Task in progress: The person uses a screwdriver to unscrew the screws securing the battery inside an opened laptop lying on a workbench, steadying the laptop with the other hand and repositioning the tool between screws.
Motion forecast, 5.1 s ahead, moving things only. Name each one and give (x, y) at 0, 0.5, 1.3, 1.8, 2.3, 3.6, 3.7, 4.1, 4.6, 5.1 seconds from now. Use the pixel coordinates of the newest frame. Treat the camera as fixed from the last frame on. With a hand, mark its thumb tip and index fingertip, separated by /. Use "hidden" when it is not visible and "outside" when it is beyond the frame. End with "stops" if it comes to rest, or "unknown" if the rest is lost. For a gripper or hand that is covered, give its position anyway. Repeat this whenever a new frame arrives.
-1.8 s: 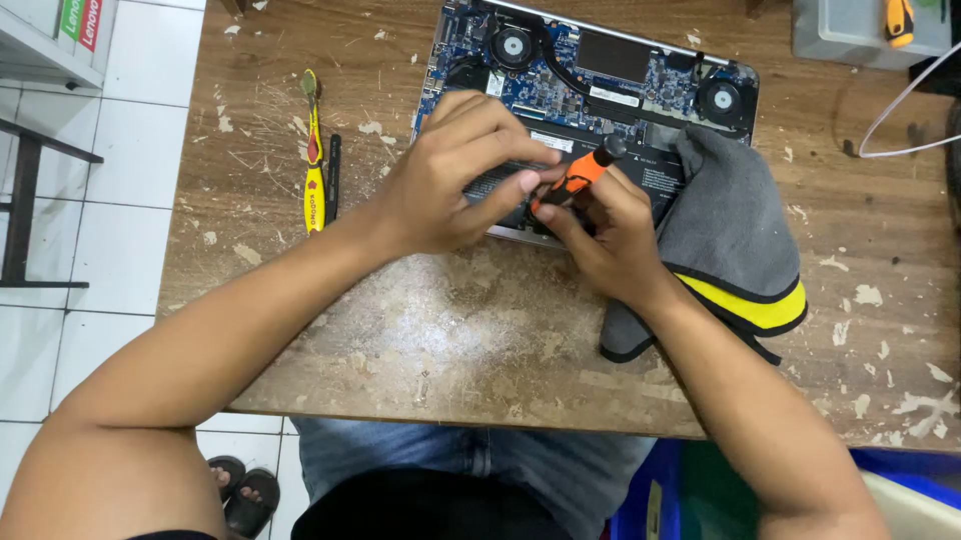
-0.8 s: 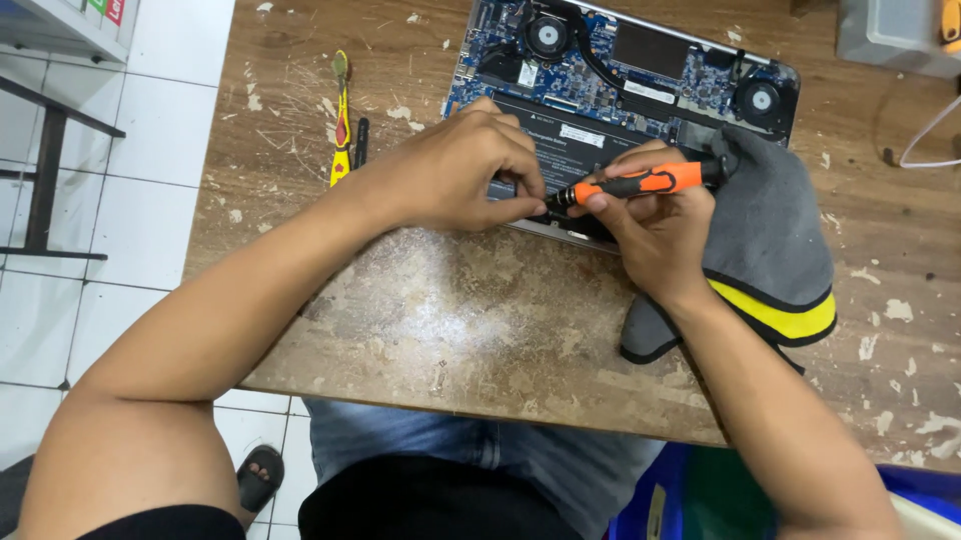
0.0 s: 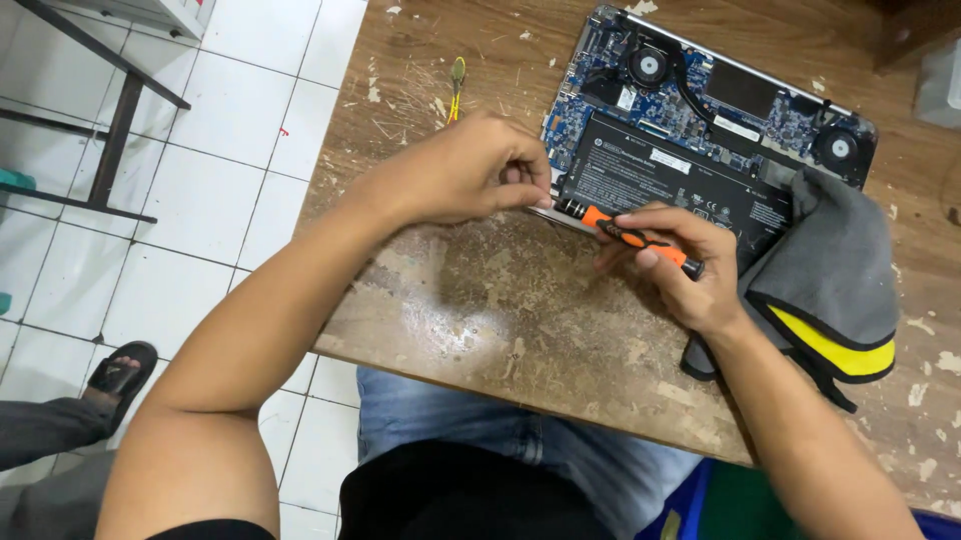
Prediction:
orange and black screwdriver: (628, 235) (565, 187) (582, 183) (579, 181) (578, 183) (578, 185) (578, 184) (588, 187) (758, 189) (835, 221)
left hand: (538, 204)/(533, 201) (498, 155)/(495, 148) (493, 190)/(501, 177) (483, 182)/(489, 175) (495, 191)/(500, 183) (494, 173)/(496, 168) (495, 171)/(498, 167) (526, 169)/(519, 159) (654, 217)/(646, 212) (766, 295)/(762, 282)
right hand: (629, 259)/(614, 224) (552, 198)/(542, 161) (572, 192)/(567, 160) (569, 192)/(566, 160) (569, 192)/(567, 162) (569, 192)/(569, 167) (567, 192)/(568, 166) (568, 190)/(573, 169) (736, 193)/(797, 132) (817, 230)/(866, 167)

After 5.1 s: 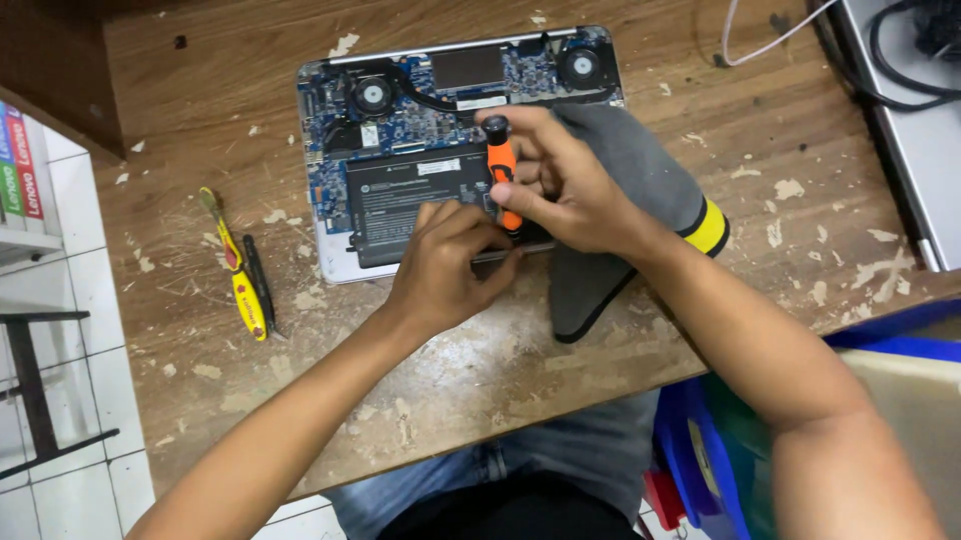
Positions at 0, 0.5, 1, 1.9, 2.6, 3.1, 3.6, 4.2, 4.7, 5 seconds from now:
orange and black screwdriver: (502, 172) (545, 166) (514, 188) (532, 210) (532, 212) (525, 228) (530, 222) (537, 216) stops
left hand: (520, 256)/(506, 249) (516, 246)/(509, 246) (511, 274)/(501, 235) (519, 266)/(511, 234) (519, 263)/(511, 235) (527, 254)/(524, 208) (528, 227)/(534, 218) (526, 229)/(545, 214) (523, 233)/(534, 236) (531, 232)/(517, 226)
right hand: (495, 189)/(485, 114) (525, 240)/(530, 206) (505, 224)/(508, 205) (516, 236)/(520, 200) (521, 226)/(523, 200) (519, 226)/(539, 227) (513, 245)/(550, 208) (511, 227)/(542, 198) (523, 225)/(544, 206) (503, 224)/(550, 204)

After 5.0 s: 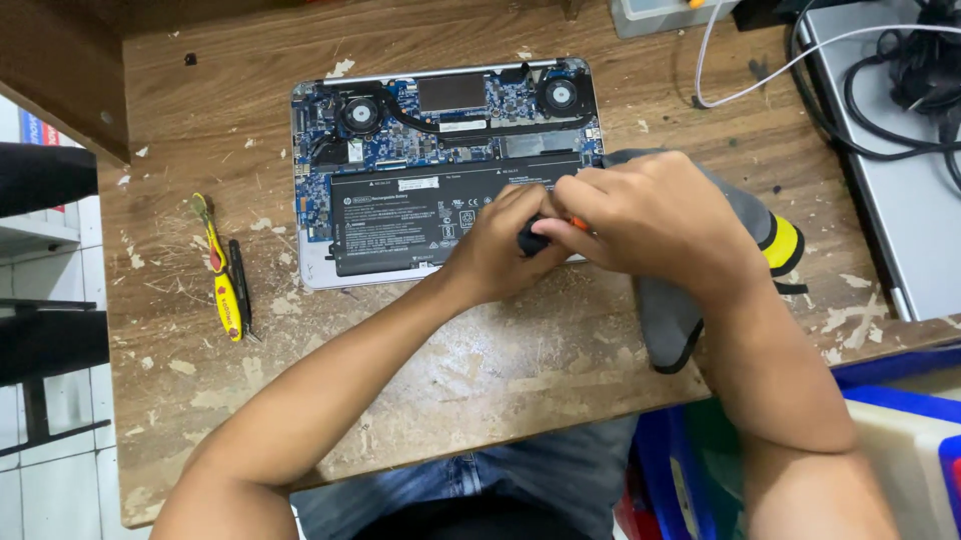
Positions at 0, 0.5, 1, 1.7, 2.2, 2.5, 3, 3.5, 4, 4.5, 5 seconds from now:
left hand: (565, 239)/(553, 230) (575, 239)/(559, 232) (568, 237)/(561, 237) (573, 240)/(567, 232) (557, 256)/(575, 243) (581, 245)/(571, 230) (574, 241)/(582, 223) (580, 243)/(584, 223) (564, 246)/(577, 229) (565, 243)/(578, 233) (563, 245)/(561, 244)
right hand: (540, 224)/(589, 214) (550, 217)/(609, 210) (545, 238)/(606, 218) (554, 231)/(610, 213) (574, 234)/(589, 214) (557, 228)/(613, 212) (559, 230)/(610, 207) (558, 234)/(607, 213) (552, 237)/(595, 215) (571, 237)/(596, 217) (565, 224)/(596, 213)

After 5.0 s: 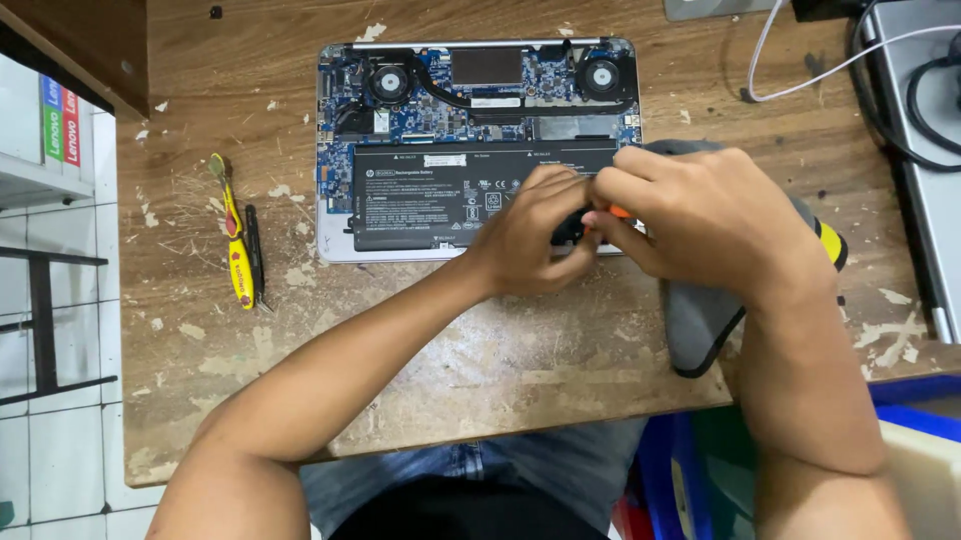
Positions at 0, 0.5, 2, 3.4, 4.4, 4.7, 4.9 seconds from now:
left hand: (593, 234)/(591, 232) (614, 244)/(608, 219) (602, 221)/(602, 219) (597, 229)/(606, 224) (598, 237)/(611, 215) (612, 229)/(588, 225) (605, 234)/(608, 211)
right hand: (597, 212)/(631, 203) (585, 211)/(630, 199) (585, 212)/(642, 192) (601, 205)/(620, 192) (604, 203)/(624, 196) (586, 207)/(649, 196) (613, 195)/(635, 195)

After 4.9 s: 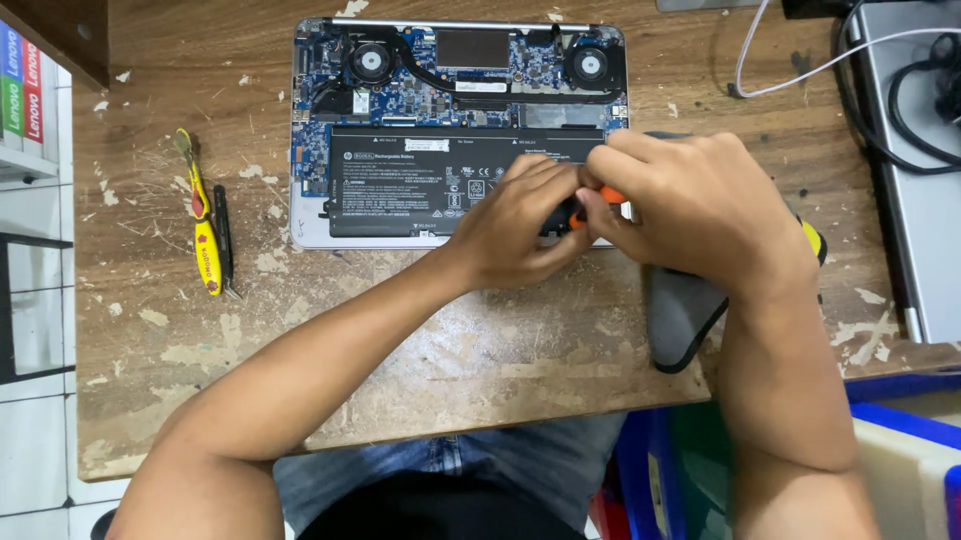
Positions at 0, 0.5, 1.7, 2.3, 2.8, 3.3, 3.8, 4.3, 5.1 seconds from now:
left hand: (589, 226)/(593, 203) (602, 230)/(595, 202) (586, 222)/(588, 218) (585, 227)/(594, 218) (578, 224)/(583, 224) (596, 235)/(572, 216) (594, 232)/(572, 214) (578, 231)/(586, 159) (581, 231)/(621, 202)
right hand: (598, 186)/(621, 186) (581, 191)/(620, 177) (596, 194)/(606, 180) (601, 203)/(609, 185) (595, 204)/(610, 194) (590, 236)/(603, 198) (592, 236)/(591, 188) (608, 223)/(573, 203) (614, 223)/(602, 227)

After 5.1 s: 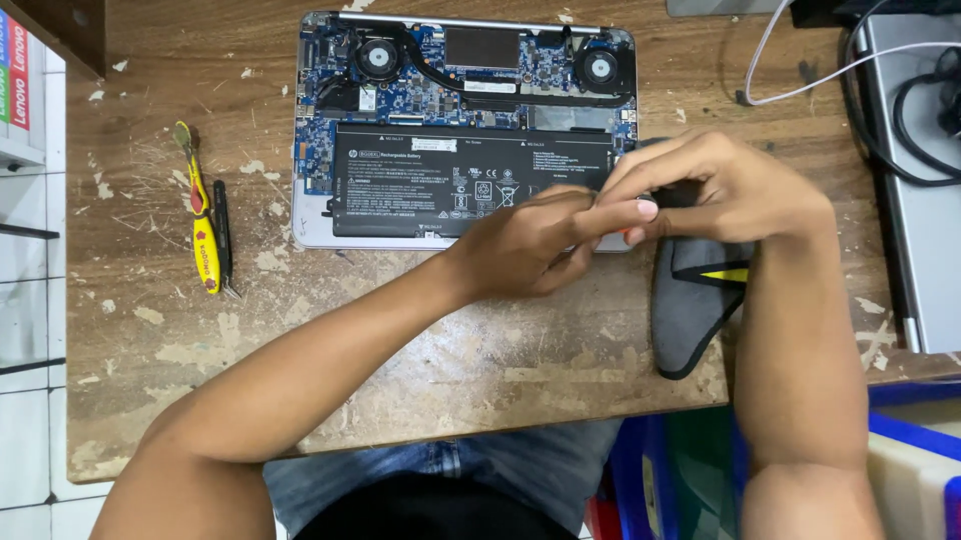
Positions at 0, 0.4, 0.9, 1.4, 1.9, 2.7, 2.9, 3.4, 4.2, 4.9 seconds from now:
left hand: (591, 238)/(637, 212) (599, 224)/(642, 215) (619, 244)/(654, 211) (609, 234)/(642, 202) (616, 238)/(635, 192) (612, 243)/(643, 213) (621, 242)/(639, 209) (615, 249)/(641, 210) (610, 232)/(629, 182) (604, 231)/(617, 163)
right hand: (626, 232)/(615, 235) (613, 250)/(619, 223) (633, 266)/(626, 222) (619, 238)/(613, 218) (612, 245)/(607, 204) (616, 247)/(624, 210) (608, 242)/(617, 216) (606, 250)/(627, 216) (634, 234)/(621, 221) (621, 244)/(596, 213)

